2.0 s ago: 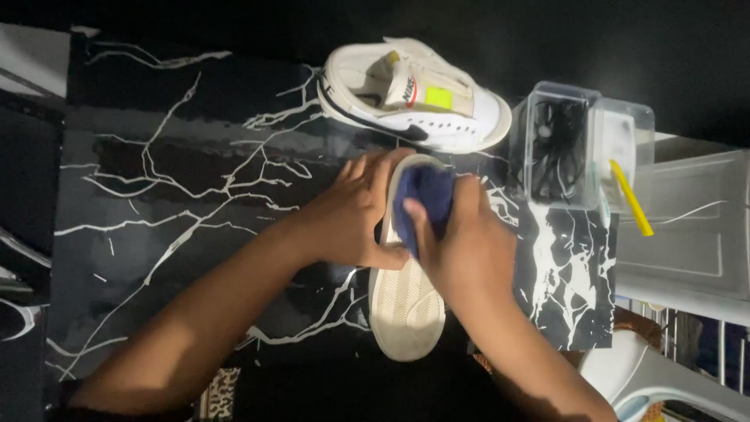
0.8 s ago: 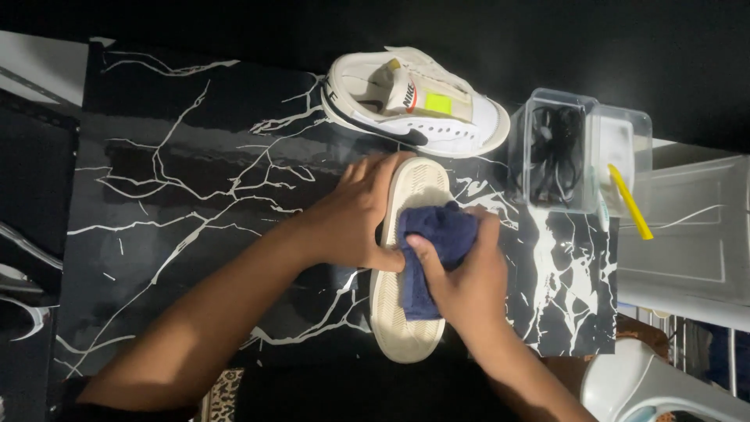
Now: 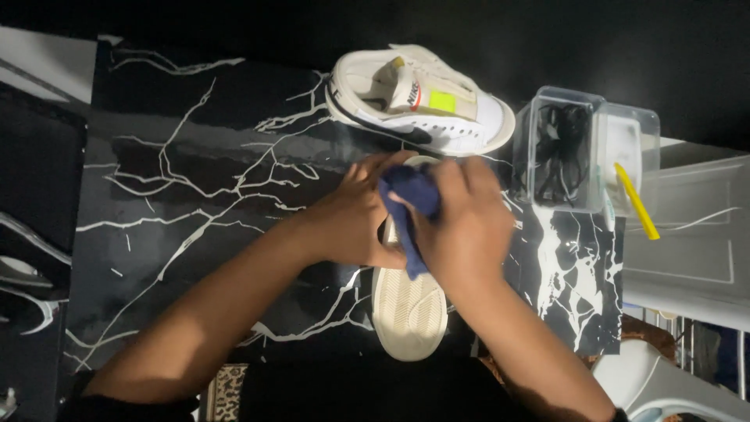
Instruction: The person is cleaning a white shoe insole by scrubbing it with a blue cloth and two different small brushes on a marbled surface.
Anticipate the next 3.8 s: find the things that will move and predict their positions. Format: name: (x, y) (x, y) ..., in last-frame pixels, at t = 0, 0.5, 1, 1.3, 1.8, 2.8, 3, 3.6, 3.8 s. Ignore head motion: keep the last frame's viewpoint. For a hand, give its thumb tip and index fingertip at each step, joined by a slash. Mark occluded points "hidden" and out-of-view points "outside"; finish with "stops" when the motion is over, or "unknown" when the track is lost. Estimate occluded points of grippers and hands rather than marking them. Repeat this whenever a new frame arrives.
dark blue cloth: (409, 205) (500, 220) (447, 185) (422, 210) (429, 161) (486, 237) (429, 205) (481, 296) (482, 288)
left hand: (402, 265)/(417, 183) (410, 258)/(409, 153) (410, 259)/(410, 153) (408, 261)/(412, 153) (407, 258)/(401, 152) (418, 256)/(414, 150) stops
right hand: (403, 204)/(432, 175) (496, 197)/(538, 183) (430, 160)/(483, 150) (409, 227)/(440, 196) (425, 161)/(456, 129) (481, 226)/(515, 191) (440, 215)/(430, 169) (472, 282)/(465, 254) (483, 266)/(490, 244)

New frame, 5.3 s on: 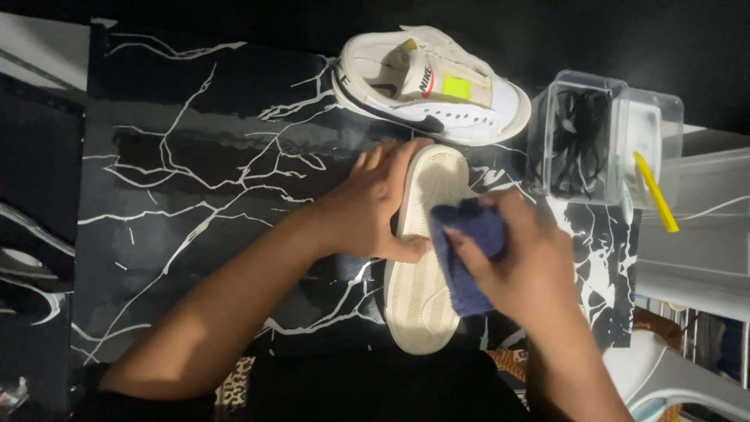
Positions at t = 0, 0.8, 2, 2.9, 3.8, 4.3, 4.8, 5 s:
dark blue cloth: (468, 249) (420, 225) (518, 230) (510, 231) (446, 261) (540, 302) (555, 279) (614, 259)
right hand: (452, 243)/(478, 206) (430, 241)/(420, 195) (520, 226)/(506, 182) (481, 231)/(466, 189) (433, 270)/(417, 226) (562, 271)/(582, 234) (547, 265)/(567, 254) (646, 259)/(630, 250)

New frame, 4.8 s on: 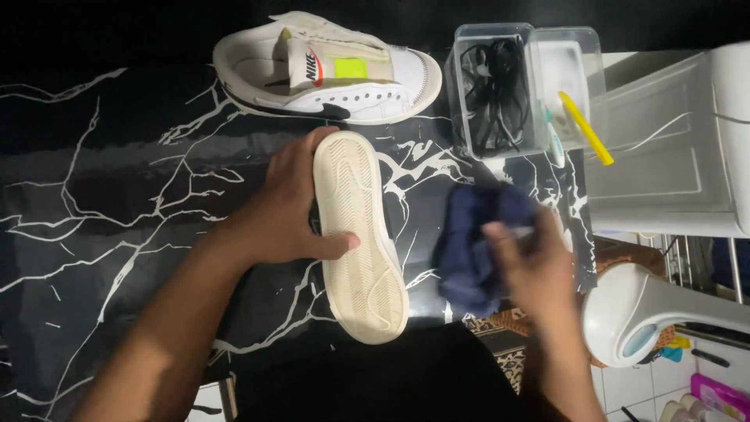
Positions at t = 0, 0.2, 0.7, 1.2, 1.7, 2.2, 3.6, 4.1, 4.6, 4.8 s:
dark blue cloth: (480, 244) (527, 212) (504, 216) (504, 194) stops
white and green toothbrush: (553, 138) (553, 138) (553, 138) (553, 138) (582, 145) (577, 153) (511, 117) (399, 220) (403, 223) (387, 230)
left hand: (352, 245)/(332, 130) (352, 245)/(333, 129) (350, 245)/(330, 129) (351, 243)/(331, 130) (349, 244)/(331, 129) (349, 242)/(333, 129) (349, 270)/(333, 124) (361, 265)/(338, 126) stops
right hand: (490, 227)/(511, 211) (577, 202)/(565, 195) (487, 250)/(516, 210) (559, 148)/(570, 135) (625, 177)/(610, 148) (607, 189)/(597, 199) (534, 160)/(534, 157) (438, 231)/(428, 219) (445, 225)/(437, 217) (432, 232)/(420, 225)

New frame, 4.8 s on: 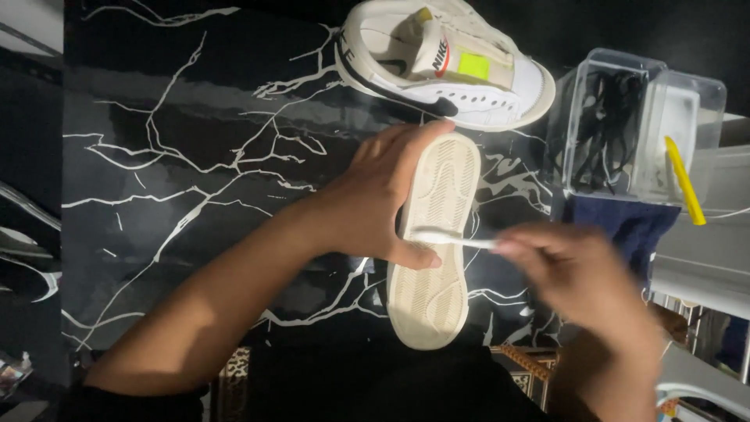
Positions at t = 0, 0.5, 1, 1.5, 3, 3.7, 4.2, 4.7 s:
white and green toothbrush: (463, 241) (457, 241) (459, 247) (454, 249) (446, 256) (486, 260) (445, 253) (449, 251)
right hand: (506, 254)/(493, 243) (494, 249)/(483, 242) (494, 260)/(486, 256) (490, 263)/(481, 258) (478, 282)/(471, 274) (533, 283)/(522, 271) (486, 271)/(476, 269) (486, 270)/(475, 263)

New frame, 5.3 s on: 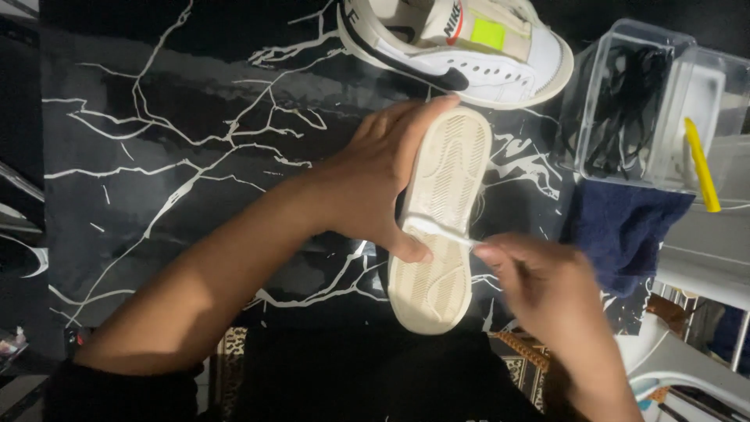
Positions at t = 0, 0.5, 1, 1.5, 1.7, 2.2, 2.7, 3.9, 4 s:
white and green toothbrush: (446, 236) (490, 248) (444, 238) (446, 240) (479, 236) (489, 232) (465, 224) (688, 162) (691, 160)
right hand: (490, 255)/(478, 253) (534, 271)/(523, 261) (485, 254)/(476, 251) (480, 255)/(479, 257) (521, 248)/(513, 246) (536, 246)/(524, 239) (509, 238)/(499, 234) (723, 198)/(699, 199) (727, 198)/(709, 194)

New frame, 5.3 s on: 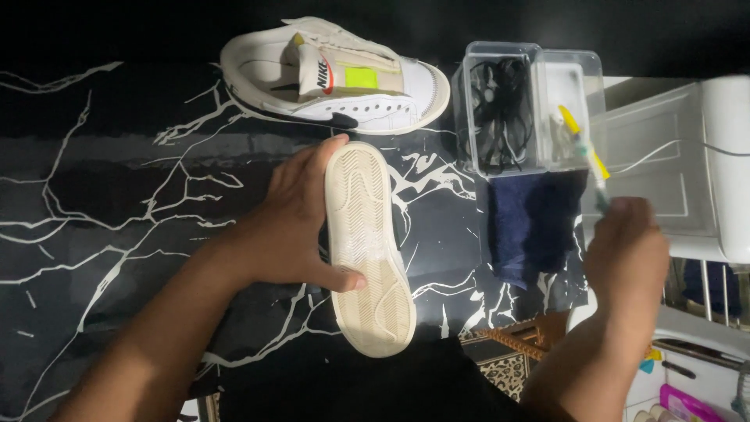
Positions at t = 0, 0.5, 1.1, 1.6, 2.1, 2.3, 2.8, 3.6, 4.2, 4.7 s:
white and green toothbrush: (591, 168) (512, 103) (552, 128) (407, 264) (382, 261) (409, 265) (423, 270) (394, 244) (382, 242) (407, 247)
left hand: (361, 288)/(341, 138) (359, 289)/(343, 140) (357, 290)/(342, 140) (363, 298)/(344, 139) (370, 301)/(363, 168) stops
right hand: (623, 206)/(613, 215) (548, 132)/(541, 126) (571, 174)/(564, 164) (443, 276)/(435, 264) (415, 278)/(410, 265) (447, 274)/(437, 264) (463, 275)/(450, 265) (428, 247)/(424, 247) (412, 253)/(410, 251) (446, 258)/(436, 250)

